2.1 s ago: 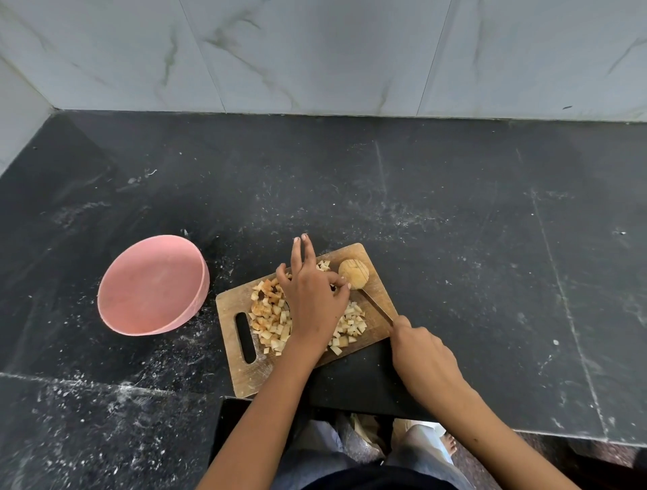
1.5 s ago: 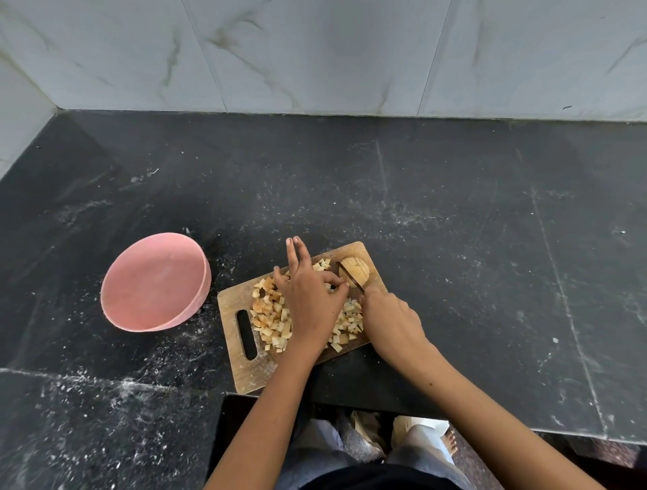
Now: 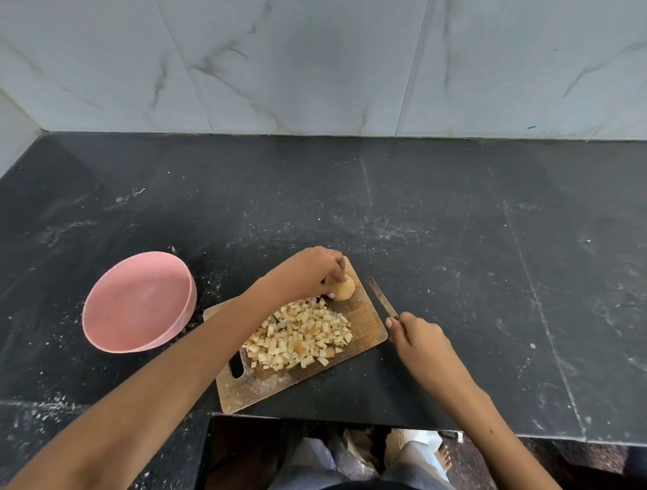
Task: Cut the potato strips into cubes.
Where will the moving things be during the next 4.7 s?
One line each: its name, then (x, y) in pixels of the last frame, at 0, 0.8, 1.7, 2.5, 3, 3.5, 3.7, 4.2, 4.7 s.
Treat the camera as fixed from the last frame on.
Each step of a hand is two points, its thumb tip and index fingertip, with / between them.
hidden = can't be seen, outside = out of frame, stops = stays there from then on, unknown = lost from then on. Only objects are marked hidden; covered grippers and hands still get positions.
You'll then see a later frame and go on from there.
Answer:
yellow-handled knife: (394, 316) (375, 292) (379, 322) (367, 312) (365, 301) (364, 315) (375, 332) (352, 301) (364, 324)
left hand: (333, 292)/(346, 278) (340, 295)/(341, 289) (339, 278)/(344, 292) (335, 286)/(341, 294) (340, 294)/(341, 292) (335, 295)/(340, 295) (335, 295)/(339, 299) (334, 297)/(334, 296) (332, 296)/(331, 304)
right hand: (388, 316)/(393, 337) (370, 290)/(376, 308) (388, 335)/(383, 336) (375, 324)/(372, 318) (364, 299)/(370, 315) (377, 327)/(369, 316) (385, 342)/(382, 347) (350, 297)/(353, 303) (376, 336)/(369, 330)

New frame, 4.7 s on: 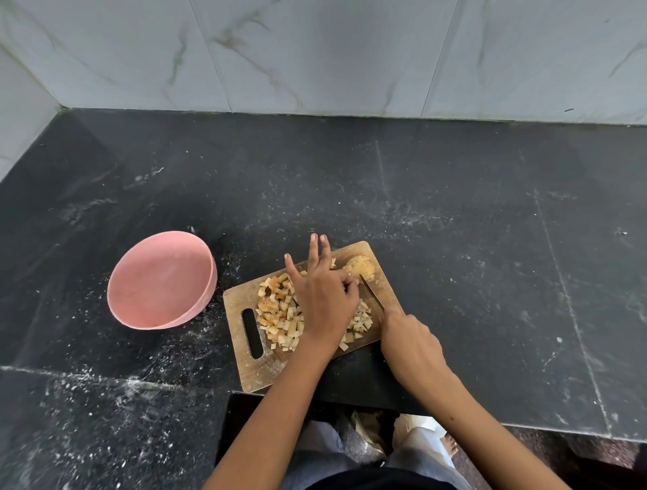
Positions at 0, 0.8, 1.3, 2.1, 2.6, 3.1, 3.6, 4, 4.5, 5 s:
yellow-handled knife: (384, 310) (371, 291) (387, 320) (377, 304) (388, 290) (361, 252) (360, 251) (372, 247) (386, 254) (399, 264)
round potato slice cut into strips: (360, 269) (359, 269) (359, 269) (360, 268) (359, 269) (355, 271) (356, 280) (356, 286) (358, 287) (364, 287)
left hand: (352, 282)/(351, 289) (350, 277)/(348, 286) (350, 279)/(348, 289) (350, 278)/(348, 286) (340, 268)/(340, 261) (312, 288)/(312, 282) (315, 295)/(316, 289) (321, 290)/(320, 285) (352, 281)/(351, 273) (356, 284)/(352, 276)
right hand: (397, 323)/(389, 317) (376, 296)/(374, 298) (400, 334)/(395, 327) (388, 316)/(379, 312) (380, 291)/(393, 303) (370, 275)/(366, 266) (356, 271)/(354, 261) (359, 270)/(366, 262) (355, 283)/(377, 267) (368, 292)/(388, 277)

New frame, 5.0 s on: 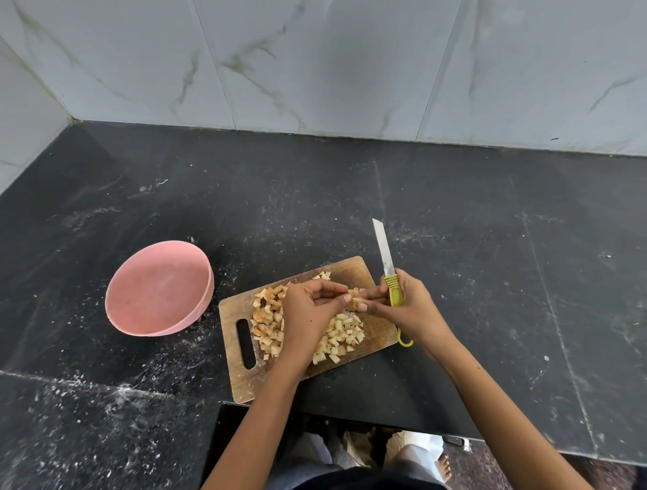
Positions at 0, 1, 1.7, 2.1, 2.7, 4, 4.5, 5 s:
yellow-handled knife: (391, 280) (364, 284) (412, 288) (423, 318) (413, 342) (411, 362) (411, 322) (370, 304)
round potato slice cut into strips: (357, 301) (340, 298) (361, 296) stops
left hand: (350, 298)/(346, 291) (308, 310)/(304, 302) (371, 320)/(370, 307) (377, 319)/(377, 316) (379, 322)/(377, 318) (374, 317)/(372, 322) (343, 306)/(341, 309) (314, 316)/(317, 303)
right hand: (361, 306)/(381, 292) (340, 308)/(356, 299) (393, 306)/(406, 305) (406, 318)/(416, 334) (410, 337)/(414, 359) (404, 362)/(413, 377) (395, 327)/(412, 336) (367, 311)/(365, 304)

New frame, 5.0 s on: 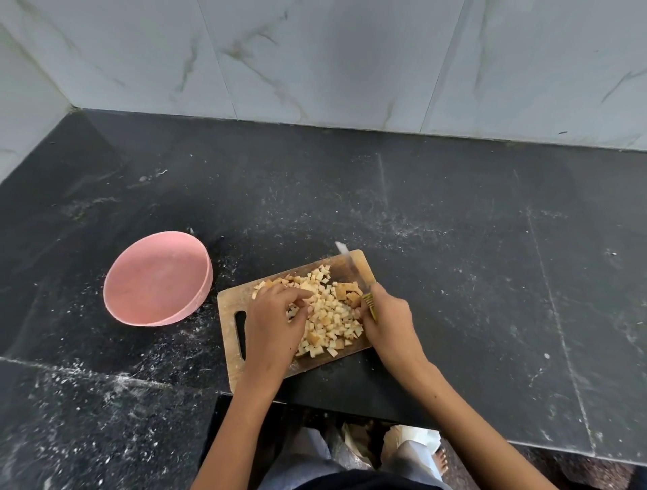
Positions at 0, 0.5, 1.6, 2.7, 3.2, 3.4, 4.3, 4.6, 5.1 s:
yellow-handled knife: (367, 297) (352, 272) (382, 266) (402, 279) (392, 278) (393, 277) (399, 325) (410, 340) (397, 329)
round potato slice cut into strips: (348, 293) (339, 291) (354, 296) (367, 287) (369, 302) (362, 299) (362, 304) (373, 302) (366, 301)
left hand: (311, 308)/(314, 296) (308, 300)/(309, 295) (309, 296)/(310, 281) (355, 291)/(358, 283) (336, 291)/(338, 277) (332, 291)/(330, 277) (372, 306)/(364, 305) (372, 306)/(364, 305) (367, 313)/(366, 311)
right hand: (365, 304)/(362, 297) (342, 293)/(345, 280) (379, 278)/(377, 280) (365, 300)/(389, 292) (383, 289)/(387, 290) (356, 294)/(382, 290) (396, 326)/(404, 339) (407, 344)/(415, 357) (391, 326)/(398, 343)

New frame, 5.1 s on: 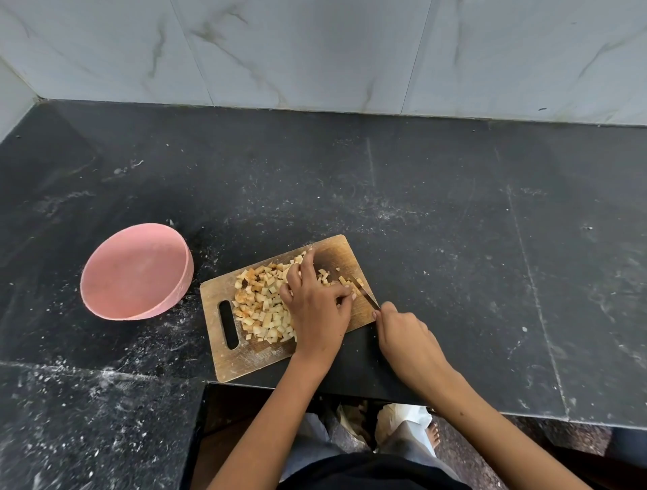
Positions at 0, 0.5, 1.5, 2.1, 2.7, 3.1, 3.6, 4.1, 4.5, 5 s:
yellow-handled knife: (380, 311) (387, 326) (374, 315) (409, 320) (380, 301) (372, 299) (392, 326) (370, 301) (371, 304) (380, 317)
left hand: (351, 298)/(350, 296) (350, 294)/(349, 294) (350, 295)/(346, 298) (349, 291)/(370, 274) (350, 288)/(346, 290) (345, 288)/(347, 289) (349, 286)/(348, 287) (345, 287)/(345, 287) (347, 288)/(346, 292) (332, 281)/(335, 283)
right hand: (373, 309)/(381, 325) (386, 331)/(393, 340) (378, 323)/(378, 327) (400, 318)/(410, 341) (373, 300)/(379, 321) (368, 300)/(375, 315) (386, 328)/(397, 344) (370, 302)/(375, 314) (375, 311)/(376, 315) (370, 315)/(379, 328)

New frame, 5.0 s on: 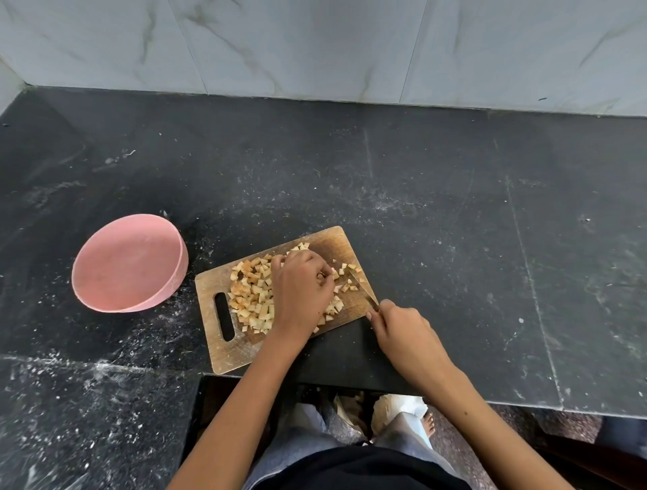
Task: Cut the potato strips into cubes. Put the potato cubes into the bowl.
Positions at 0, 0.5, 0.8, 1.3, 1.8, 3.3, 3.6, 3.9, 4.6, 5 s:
yellow-handled knife: (377, 308) (374, 272) (349, 264) (330, 255) (363, 255) (327, 267) (315, 263) stops
round potato slice cut into strips: (348, 278) (348, 278) (332, 277) (319, 274) hidden hidden hidden hidden hidden hidden
pile of potato cubes: (264, 293) (264, 293) (264, 293) (264, 293) (264, 293) (264, 293) (264, 293) (242, 306) (232, 297) (223, 294)
left hand: (329, 273)/(332, 275) (298, 270)/(303, 251) (311, 274)/(309, 267) (296, 272)/(295, 266) (246, 287)/(253, 272) (225, 324)/(219, 294) (260, 339)/(233, 284) (257, 324)/(242, 288) (248, 258)/(248, 240) (262, 255)/(271, 245)
right hand: (366, 307)/(376, 320) (357, 274)/(376, 285) (342, 276)/(344, 269) (321, 271)/(321, 268) (374, 272)/(370, 271) (342, 269)/(344, 248) (320, 312)/(323, 268) (319, 289)/(306, 263) (302, 250)/(293, 249) (277, 255)/(269, 248)

